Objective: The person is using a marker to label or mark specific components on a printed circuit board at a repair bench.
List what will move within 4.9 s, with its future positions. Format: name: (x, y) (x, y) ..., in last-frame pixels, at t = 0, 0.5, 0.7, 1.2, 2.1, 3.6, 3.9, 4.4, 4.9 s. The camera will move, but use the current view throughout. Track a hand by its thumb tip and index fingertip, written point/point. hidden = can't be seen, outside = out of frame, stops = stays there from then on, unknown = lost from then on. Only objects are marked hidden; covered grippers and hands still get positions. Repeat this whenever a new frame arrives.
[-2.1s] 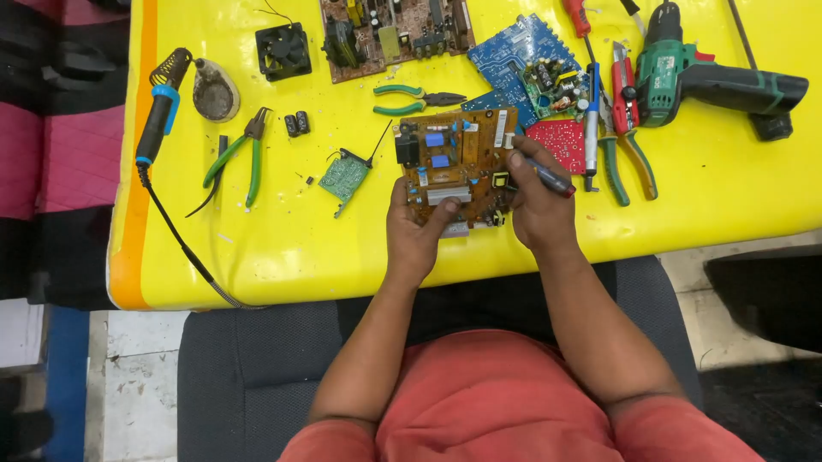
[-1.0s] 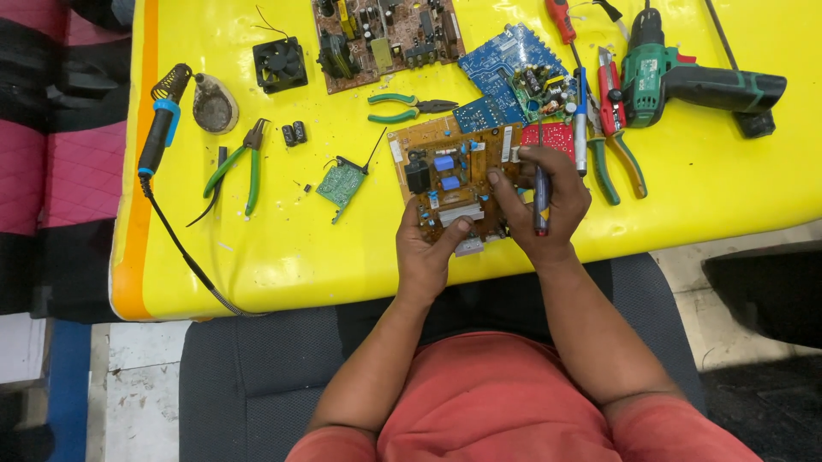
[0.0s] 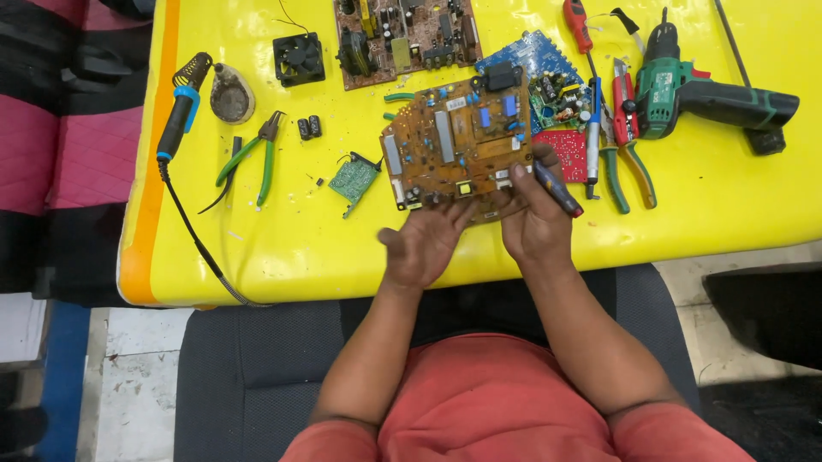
brown circuit board with silver heatsinks and blue capacitors: (459, 139) (406, 148) (413, 155) (409, 159) (412, 162) (436, 169) (431, 168) (423, 171) (437, 176)
blue pen-like tool with yellow band and red cap: (555, 187) (535, 203) (510, 207) (498, 223) (529, 216) (499, 236) (487, 236) (484, 237) (501, 231)
left hand: (367, 235)/(433, 212) (438, 185)/(457, 189) (448, 187)/(465, 188) (449, 190)/(467, 189) (453, 200)/(467, 204) (469, 219)/(466, 195) (443, 199)/(463, 201) (440, 199)/(461, 228) (446, 204)/(469, 220)
right hand: (517, 166)/(535, 148) (503, 182)/(498, 153) (475, 191)/(478, 170) (465, 204)/(467, 191) (491, 202)/(489, 175) (465, 214)/(464, 203) (461, 221)/(457, 200) (457, 222)/(452, 205) (468, 214)/(467, 198)

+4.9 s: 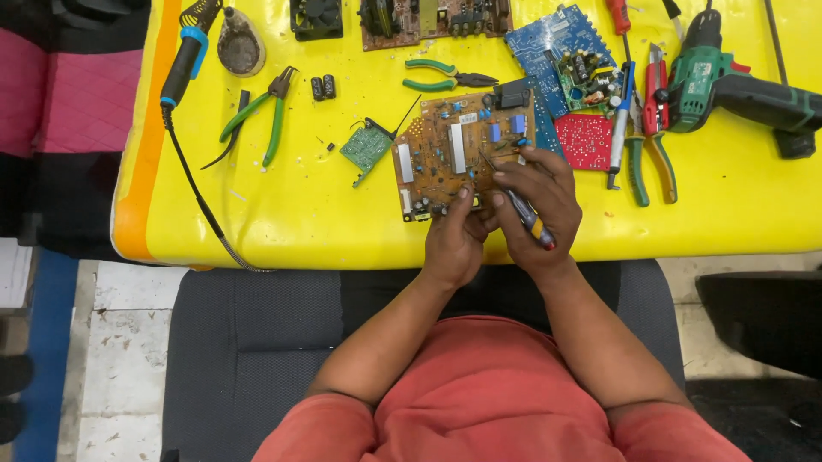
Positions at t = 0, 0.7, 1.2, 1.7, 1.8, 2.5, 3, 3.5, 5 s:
brown circuit board with silver heatsinks and blue capacitors: (464, 151) (402, 159) (457, 142) (472, 142) (471, 143) (472, 145) (473, 145) (474, 145) (481, 167)
blue pen-like tool with yellow band and red cap: (527, 214) (476, 177) (523, 179) (533, 183) (533, 185) (541, 186) (532, 185) (543, 186) (577, 163)
left hand: (469, 182)/(489, 201) (409, 189)/(429, 198) (463, 172)/(480, 180) (472, 181)/(483, 194) (471, 180)/(483, 195) (477, 186)/(482, 209) (476, 186)/(483, 206) (477, 189)/(483, 206) (471, 199)/(482, 194)
right hand: (494, 193)/(495, 176) (444, 170)/(451, 162) (489, 169)/(499, 158) (502, 169)/(511, 162) (503, 174)/(511, 168) (512, 174)/(518, 171) (506, 174)/(514, 169) (511, 174)/(519, 171) (532, 155)/(543, 146)

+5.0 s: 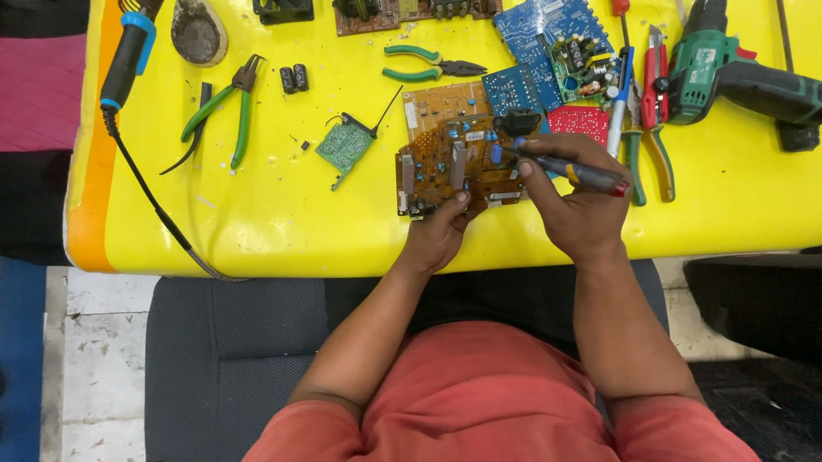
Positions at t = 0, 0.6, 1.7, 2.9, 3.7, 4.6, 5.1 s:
brown circuit board with silver heatsinks and blue capacitors: (467, 164) (470, 166) (456, 150) (455, 146) (469, 160) (466, 153) (461, 147)
blue pen-like tool with yellow band and red cap: (572, 171) (637, 163) (541, 184) (544, 189) (560, 195) (558, 198) (568, 196)
left hand: (457, 200)/(468, 193) (460, 203)/(469, 195) (419, 201)/(455, 160) (455, 189)/(475, 181) (447, 192)/(469, 192) (449, 197)/(474, 191) (451, 191)/(476, 186)
right hand: (522, 161)/(534, 151) (588, 146)/(581, 140) (492, 198)/(503, 182) (500, 188)/(505, 174) (519, 193)/(524, 181) (512, 195)/(520, 185) (531, 188)/(535, 179)

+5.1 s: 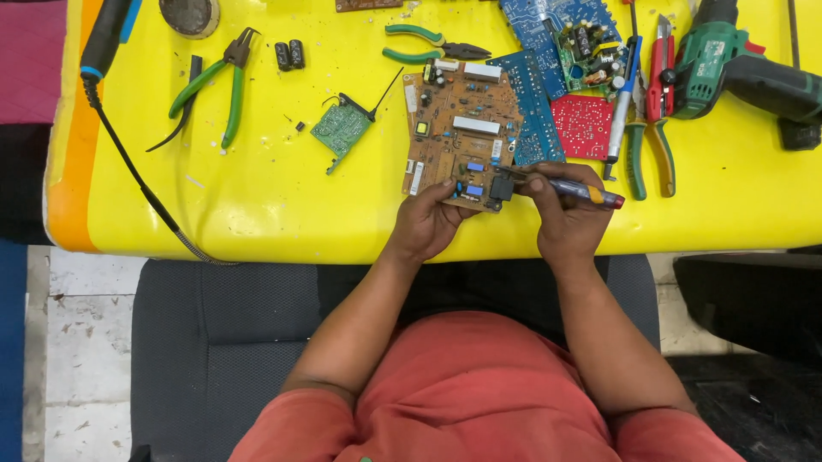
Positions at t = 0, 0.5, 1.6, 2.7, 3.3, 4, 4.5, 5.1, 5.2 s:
blue pen-like tool with yellow band and red cap: (572, 189) (560, 179) (562, 186) (572, 176) (575, 153) (580, 154) (579, 162) (596, 149) (603, 133)
right hand: (534, 180)/(539, 170) (522, 169)/(529, 159) (519, 178)/(528, 165) (525, 168)/(538, 156) (540, 144)/(546, 137) (545, 141)/(551, 133) (549, 153)/(554, 143) (557, 140)/(561, 132) (566, 127)/(565, 119)

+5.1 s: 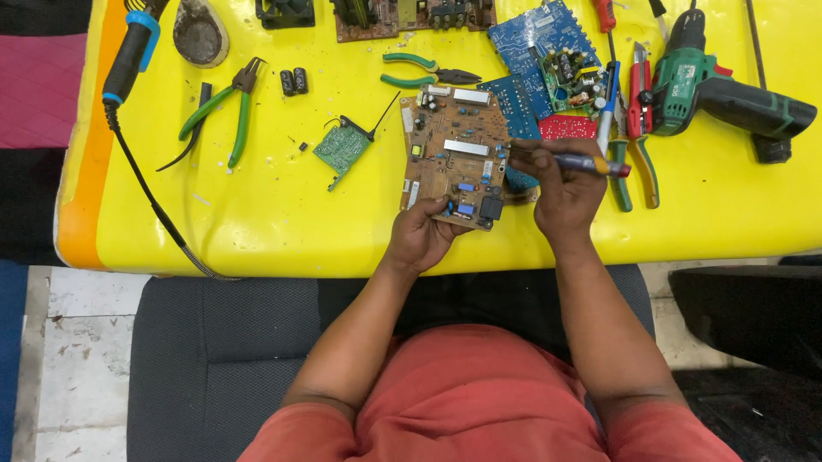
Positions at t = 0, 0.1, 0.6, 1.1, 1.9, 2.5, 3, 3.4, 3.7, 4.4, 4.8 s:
blue pen-like tool with yellow band and red cap: (579, 162) (586, 147) (600, 162) (540, 153) (556, 127) (573, 153) (562, 163) (553, 170) (552, 179) (547, 185) (537, 140)
left hand: (442, 195)/(466, 184) (443, 194)/(468, 184) (444, 201)/(466, 194) (448, 198)/(472, 192) (452, 199)/(472, 195) (454, 197)/(474, 193) (457, 199)/(471, 198) (460, 199)/(474, 200) (457, 198)/(476, 195) (457, 198)/(474, 196) (463, 200)/(476, 206)
right hand: (543, 154)/(547, 147) (551, 143)/(551, 136) (571, 152)/(570, 139) (519, 143)/(515, 136) (541, 131)/(528, 116) (535, 143)/(536, 138) (527, 149)/(530, 141) (520, 156)/(518, 145) (523, 162)/(517, 152) (517, 165)/(508, 156) (511, 145)/(508, 133)

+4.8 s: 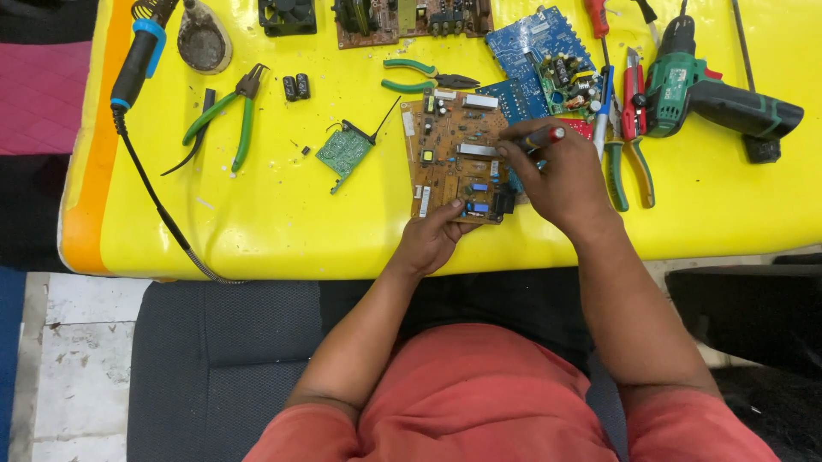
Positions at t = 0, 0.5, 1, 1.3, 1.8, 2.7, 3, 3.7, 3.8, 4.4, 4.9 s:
brown circuit board with silver heatsinks and blue capacitors: (464, 155) (465, 157) (464, 161) (462, 163) (441, 140) (442, 133) (441, 134) (448, 132) stops
blue pen-like tool with yellow band and red cap: (534, 140) (611, 110) (598, 123) (584, 133) (544, 184) (513, 194) (502, 192) (502, 201) stops
left hand: (462, 200)/(475, 205) (454, 203)/(470, 202) (449, 205)/(464, 201) (441, 198)/(458, 190) (440, 170)/(438, 154) (415, 163)/(380, 96) (420, 162)/(379, 100) (424, 161)/(386, 111) stops
right hand: (509, 145)/(505, 134) (571, 107)/(563, 112) (561, 124)/(549, 132) (548, 139)/(540, 144) (508, 172)/(509, 166) (479, 179)/(483, 171) (476, 177)/(477, 169) (477, 182)/(478, 180) stops

